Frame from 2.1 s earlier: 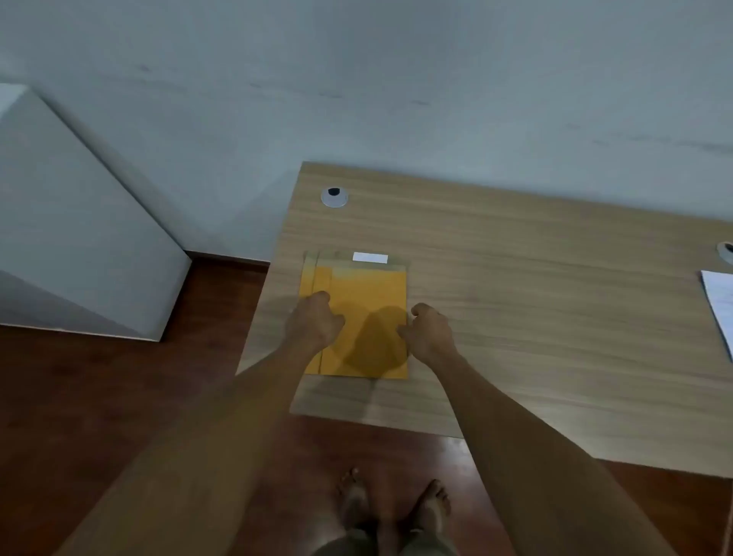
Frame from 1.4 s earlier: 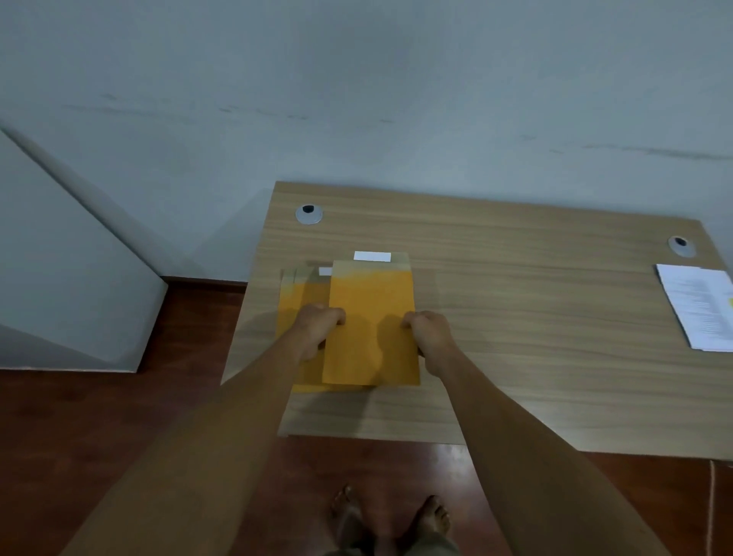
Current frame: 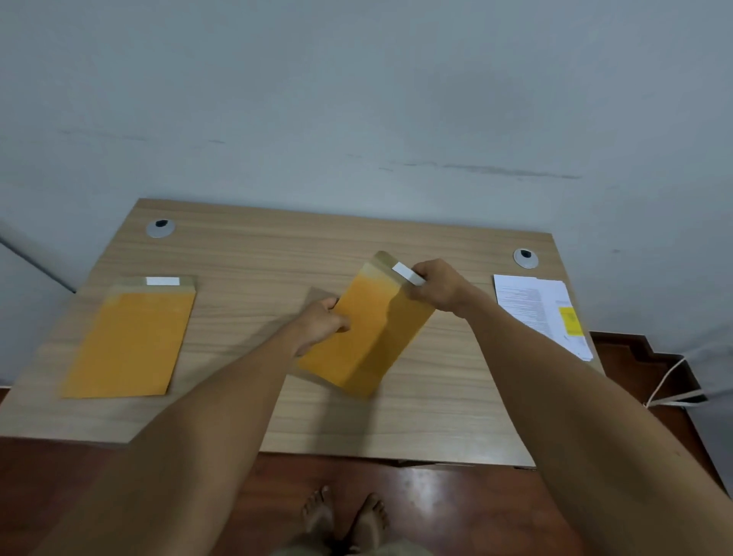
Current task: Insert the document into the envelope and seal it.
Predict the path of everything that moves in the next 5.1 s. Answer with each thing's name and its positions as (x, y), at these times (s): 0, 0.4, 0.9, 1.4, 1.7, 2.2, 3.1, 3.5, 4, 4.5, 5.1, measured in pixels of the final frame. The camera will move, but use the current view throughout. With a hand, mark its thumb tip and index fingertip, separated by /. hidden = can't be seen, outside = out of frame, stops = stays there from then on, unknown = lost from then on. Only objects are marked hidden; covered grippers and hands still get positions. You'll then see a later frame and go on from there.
yellow envelope: (366, 327) (375, 289) (368, 328) stops
white document with dense printed text: (529, 310) (529, 310) (529, 310) (529, 310) (529, 310) (529, 310) (529, 310) (521, 316) (516, 308) (472, 283) (432, 293)
left hand: (352, 325)/(358, 312) (322, 293)/(298, 282) (336, 337)/(324, 313) (335, 339)/(324, 313) (370, 319)/(364, 298) (484, 325)/(475, 306) (512, 330)/(511, 318) (516, 326)/(515, 318) (509, 310)/(496, 303) (472, 282)/(476, 279) (424, 281)/(420, 275)
right hand: (410, 294)/(413, 293) (424, 295)/(425, 288) (411, 336)/(416, 329) (418, 339)/(426, 332) (454, 331)/(460, 327) (543, 339)/(537, 333) (557, 320)/(566, 320) (539, 312)/(540, 316) (541, 308)/(533, 304) (498, 280)/(495, 276) (474, 278)/(474, 280)

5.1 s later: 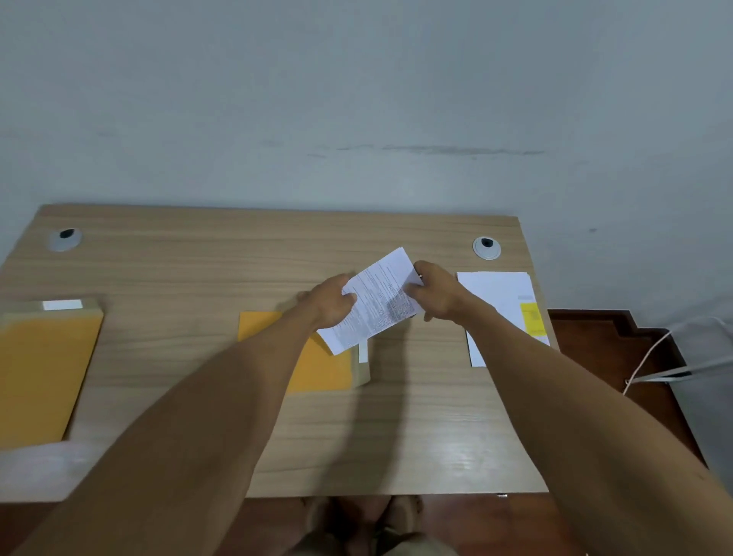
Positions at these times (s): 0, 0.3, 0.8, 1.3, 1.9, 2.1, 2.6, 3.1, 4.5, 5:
yellow envelope: (309, 361) (309, 361) (294, 341) (301, 332) (326, 325) (328, 320) (333, 321) (323, 324) (356, 371) (352, 359)
white document with dense printed text: (372, 300) (386, 295) (409, 324) (404, 323) (399, 302) (396, 300) (391, 300) hidden hidden hidden
white adhesive backing strip: hidden hidden hidden hidden hidden hidden hidden hidden (357, 305) (339, 286)
left hand: (355, 292)/(355, 283) (331, 322)/(309, 305) (357, 358)/(308, 320) (353, 345)/(320, 324) (382, 318)/(373, 325) (383, 313)/(373, 321) (384, 311)/(376, 322) (378, 316)/(375, 324) (333, 314)/(330, 318) (332, 289)/(336, 288)
right hand: (412, 287)/(414, 287) (431, 291)/(427, 287) (451, 315)/(446, 312) (449, 313)/(443, 313) (419, 305)/(411, 302) (415, 298)/(408, 292) (403, 305)/(405, 304) (386, 314)/(380, 318) (375, 306)/(361, 301) (336, 291)/(342, 284)

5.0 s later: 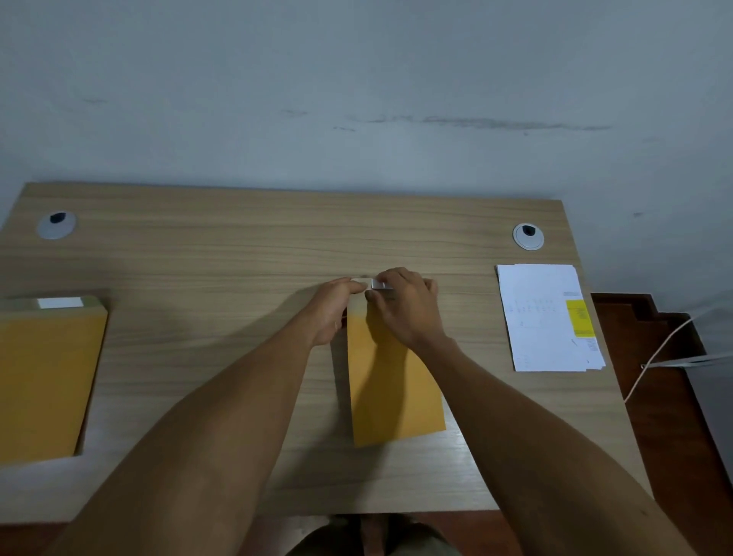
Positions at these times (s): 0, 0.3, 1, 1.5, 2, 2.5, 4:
yellow envelope: (392, 367) (388, 369) (370, 369) (371, 371) stops
white adhesive backing strip: (376, 284) (387, 287) (457, 310) stops
left hand: (366, 287)/(369, 284) (367, 288)/(375, 290) (339, 304)/(344, 296) (348, 329)/(347, 287) (347, 325)/(359, 300) (345, 321)/(363, 310) (354, 338)/(336, 311)
right hand: (372, 290)/(377, 281) (380, 284)/(381, 284) (468, 303)/(464, 296) (397, 307)/(400, 268) (383, 310)/(372, 300) (382, 322)/(367, 311) (405, 354)/(404, 316)

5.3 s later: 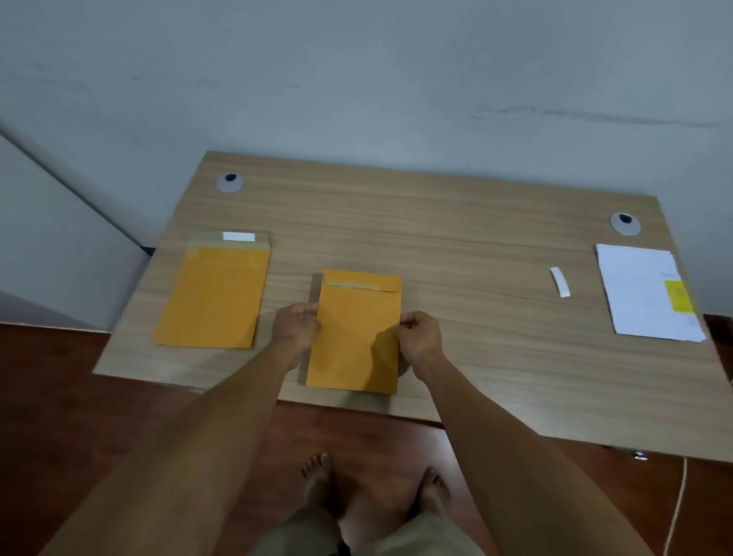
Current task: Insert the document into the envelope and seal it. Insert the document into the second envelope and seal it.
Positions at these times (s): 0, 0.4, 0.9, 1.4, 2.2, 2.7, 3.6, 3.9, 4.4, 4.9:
yellow envelope: (356, 331) (324, 335) (323, 336) (326, 323) stops
yellow envelope: (222, 292) (222, 292) (222, 292) (222, 292) (225, 292) (232, 288) (423, 275) (462, 285) (473, 269) (466, 273)
left hand: (319, 325)/(317, 309) (287, 325)/(285, 312) (294, 324)/(290, 316) (268, 300)/(259, 293) (188, 280)/(179, 271) (194, 267)/(193, 273) (400, 258)/(399, 256) (449, 262)/(449, 257) (444, 264)/(421, 257) (422, 277)/(414, 267)
right hand: (400, 330)/(397, 325) (371, 332)/(364, 323) (370, 336)/(364, 329) (337, 306)/(343, 299) (252, 290)/(258, 285) (257, 276)/(261, 290) (464, 260)/(461, 270) (506, 238)/(528, 203) (520, 243)/(518, 244) (514, 283)/(516, 275)

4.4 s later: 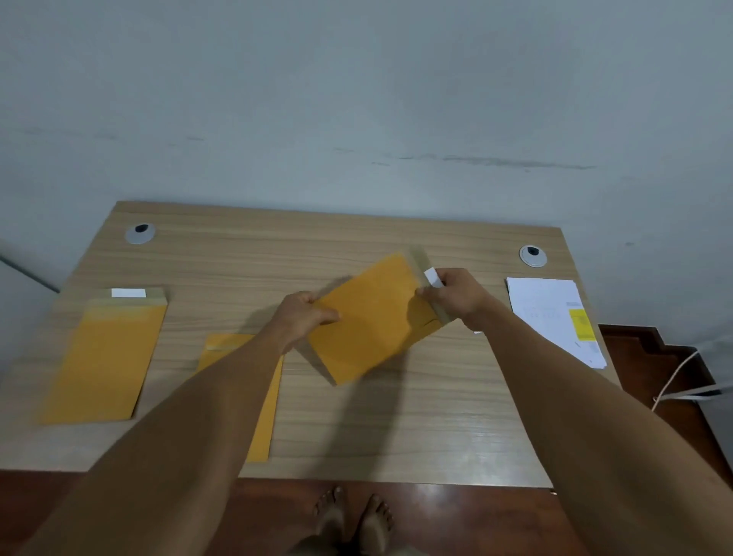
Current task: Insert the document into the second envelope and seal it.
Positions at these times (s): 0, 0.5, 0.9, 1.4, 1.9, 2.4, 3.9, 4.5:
yellow envelope: (377, 316) (376, 318) (371, 337) stops
white document with faint writing: (545, 318) (545, 318) (545, 318) (545, 318) (545, 318) (545, 318) (543, 319) (533, 299)
left hand: (346, 315)/(329, 306) (332, 326)/(326, 315) (331, 342)/(322, 332) (330, 343)/(313, 329) (388, 315)/(379, 304) (503, 318)/(494, 310) (522, 334)/(522, 320) (529, 302)/(533, 294)
right hand: (418, 289)/(418, 289) (424, 325)/(426, 317) (431, 353)/(428, 333) (432, 350)/(431, 331) (474, 342)/(478, 332) (556, 340)/(551, 331) (562, 318)/(555, 314) (555, 298)/(547, 293)

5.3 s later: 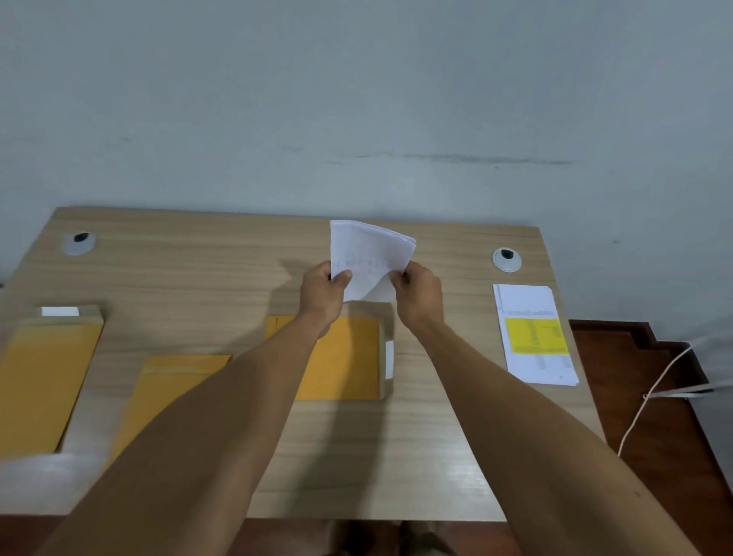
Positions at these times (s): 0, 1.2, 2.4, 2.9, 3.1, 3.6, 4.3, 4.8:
yellow envelope: (334, 359) (334, 359) (325, 353) (330, 344) (331, 342) stops
white document with faint writing: (370, 263) (367, 325) (447, 337) (441, 344) (439, 340) (437, 338) (433, 332) (425, 327)
left hand: (347, 274)/(350, 271) (348, 318)/(354, 307) (395, 375)/(338, 337) (386, 372)/(345, 329) (385, 370)/(348, 331) (387, 370)/(368, 366) (379, 361)/(370, 347) (386, 344)/(380, 351)
right hand: (399, 276)/(397, 287) (409, 286)/(417, 267) (492, 329)/(489, 330) (488, 331)/(481, 334) (485, 326)/(476, 329) (479, 323)/(476, 328) (473, 330)/(466, 327) (458, 327)/(453, 326)

